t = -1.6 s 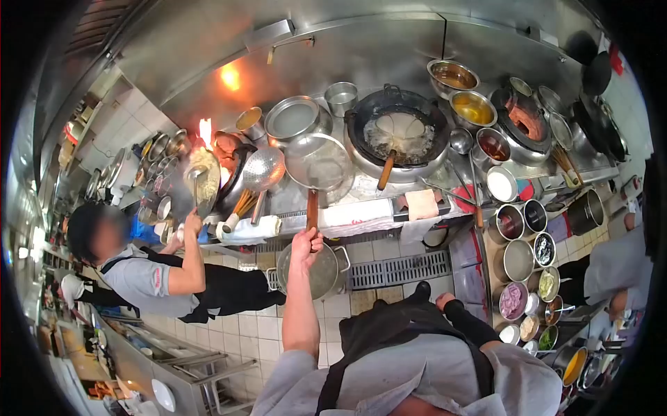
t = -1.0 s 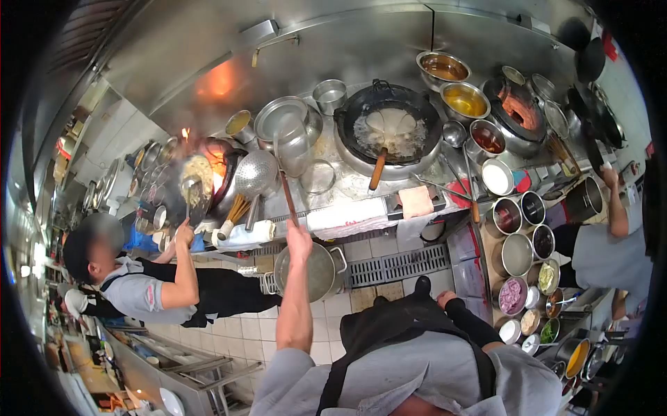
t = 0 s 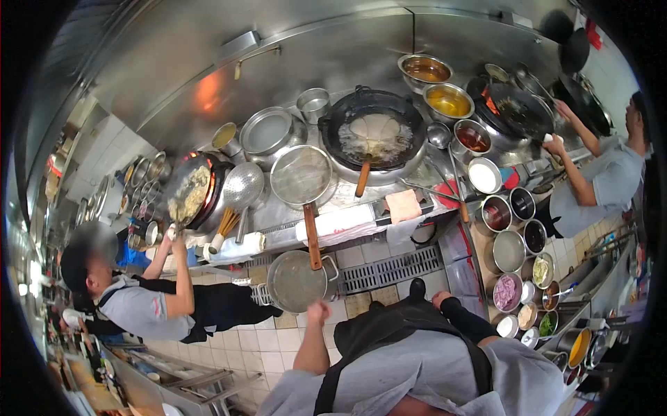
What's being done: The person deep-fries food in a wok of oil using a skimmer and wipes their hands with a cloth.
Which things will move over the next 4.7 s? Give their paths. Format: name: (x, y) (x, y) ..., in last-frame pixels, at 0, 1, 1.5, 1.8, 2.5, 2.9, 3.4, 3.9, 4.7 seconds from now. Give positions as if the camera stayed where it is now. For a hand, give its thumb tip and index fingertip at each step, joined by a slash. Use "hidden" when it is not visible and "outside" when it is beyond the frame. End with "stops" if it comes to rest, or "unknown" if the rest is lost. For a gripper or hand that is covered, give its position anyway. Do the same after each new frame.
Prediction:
left hand: (320, 298)/(325, 303) (334, 352)/(336, 352) (331, 347)/(333, 347) (332, 343)/(334, 343) (340, 355)/(339, 349) (335, 350)/(339, 348) (338, 357)/(341, 351) stops
right hand: (434, 298)/(435, 300) (396, 292)/(399, 296) (423, 304)/(426, 305) (418, 297)/(421, 297) stops

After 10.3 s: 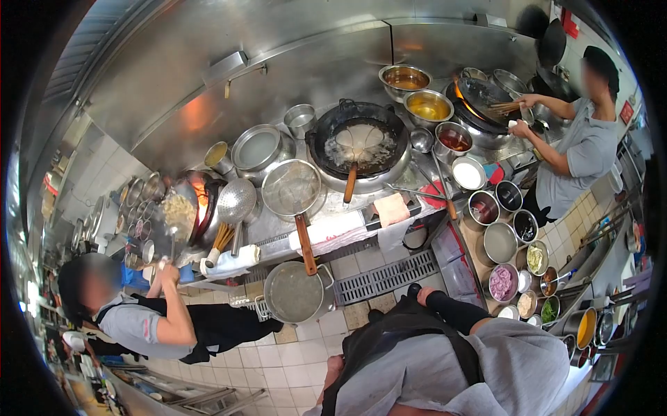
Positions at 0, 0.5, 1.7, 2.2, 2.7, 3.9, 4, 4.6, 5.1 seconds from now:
fine mesh skimmer with wooden handle: (359, 146) (359, 146) (359, 146) (370, 130) (389, 107) (380, 104) (374, 101) (338, 104) (284, 119)
left hand: (345, 358)/(343, 355) (346, 357)/(345, 355) (385, 349)/(380, 351) (361, 336)/(357, 338) (343, 316)/(343, 318) (355, 326)/(352, 328) (357, 328)/(354, 331) (361, 335)/(358, 337) (362, 340)/(360, 343)
right hand: (418, 296)/(421, 299) (415, 292)/(419, 294) (358, 185)/(353, 189) (397, 164)/(400, 160) (421, 150)/(424, 149) (424, 136)/(425, 137) (422, 125)/(423, 125) (389, 125)/(390, 127) (335, 130)/(331, 119)

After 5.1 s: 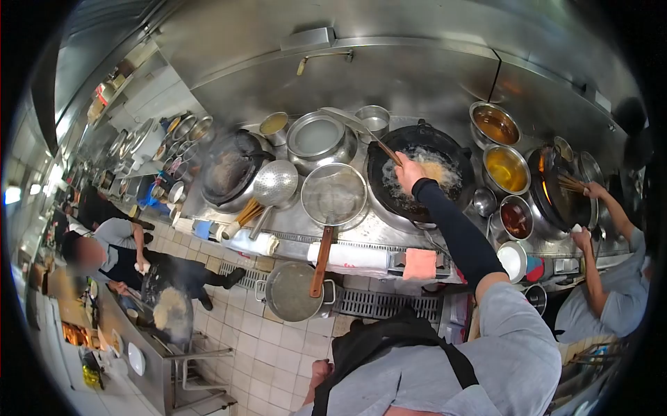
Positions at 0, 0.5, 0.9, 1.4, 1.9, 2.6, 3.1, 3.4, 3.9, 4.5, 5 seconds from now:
fine mesh skimmer with wooden handle: (351, 123) (341, 126) (387, 140) (384, 138) (370, 139) (456, 173) (446, 172) (432, 164) (419, 163) (421, 183) (444, 163)
left hand: (332, 366)/(329, 366) (335, 375)/(330, 376) (334, 369)/(330, 369) (318, 340)/(320, 342) (334, 367)/(331, 370) (329, 350)/(328, 353) (330, 348)/(332, 350) (328, 351)/(330, 352) (329, 354)/(331, 356) (331, 361)/(329, 360) (330, 355)/(330, 356)
right hand: (399, 167)/(400, 153) (383, 164)/(385, 150) (443, 200)/(441, 179) (433, 195)/(432, 177) (424, 186)/(421, 167) (471, 236)/(476, 224) (473, 247)/(478, 231) (466, 242)/(471, 225) (460, 230)/(463, 212) (478, 229)/(472, 208) (489, 225)/(490, 206)

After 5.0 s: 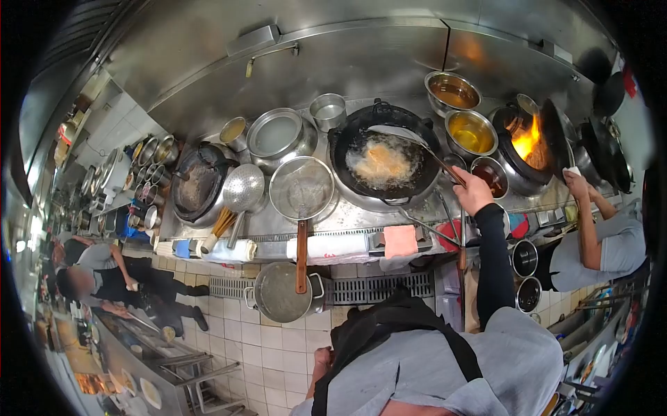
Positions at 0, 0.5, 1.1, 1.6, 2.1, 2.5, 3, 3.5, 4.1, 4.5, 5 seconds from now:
fine mesh skimmer with wooden handle: (401, 134) (376, 147) (425, 141) (345, 113) (313, 123) (375, 160) (381, 166) (396, 162) (366, 144) (369, 139) (364, 154)
left hand: (331, 348)/(332, 349) (328, 346)/(328, 346) (339, 356)/(335, 355) (327, 353)/(329, 353) (335, 379)/(331, 381) (296, 362)/(297, 367) (301, 347)/(300, 351) (316, 351)/(313, 353) (320, 345)/(322, 348) stops
right hand: (459, 188)/(457, 169) (432, 209)/(430, 189) (455, 200)/(458, 188) (387, 181)/(388, 165) (358, 191)/(360, 171) (439, 208)/(434, 186) (441, 210)/(436, 192) (458, 200)/(451, 183) (402, 198)/(406, 182) (409, 201)/(412, 184) (408, 229)/(410, 210)

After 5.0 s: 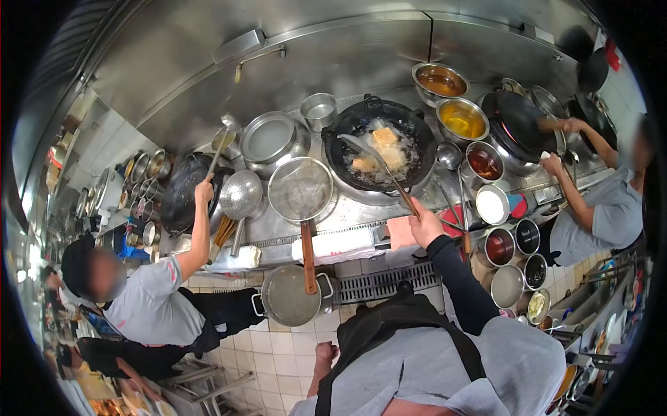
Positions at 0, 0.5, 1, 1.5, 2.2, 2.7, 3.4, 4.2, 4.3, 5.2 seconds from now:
fine mesh skimmer with wooden handle: (364, 148) (382, 152) (384, 151) (374, 132) (373, 150) (386, 152) (368, 145) (416, 147) (414, 144) (390, 131)
right hand: (414, 217)/(414, 198) (419, 209)/(417, 198) (424, 212)/(419, 202) (409, 212)/(412, 196) (406, 213)/(409, 195) (417, 214)/(413, 206) (407, 214)/(409, 197) (433, 211)/(437, 198) (439, 210)/(444, 193) (440, 144)/(432, 133)

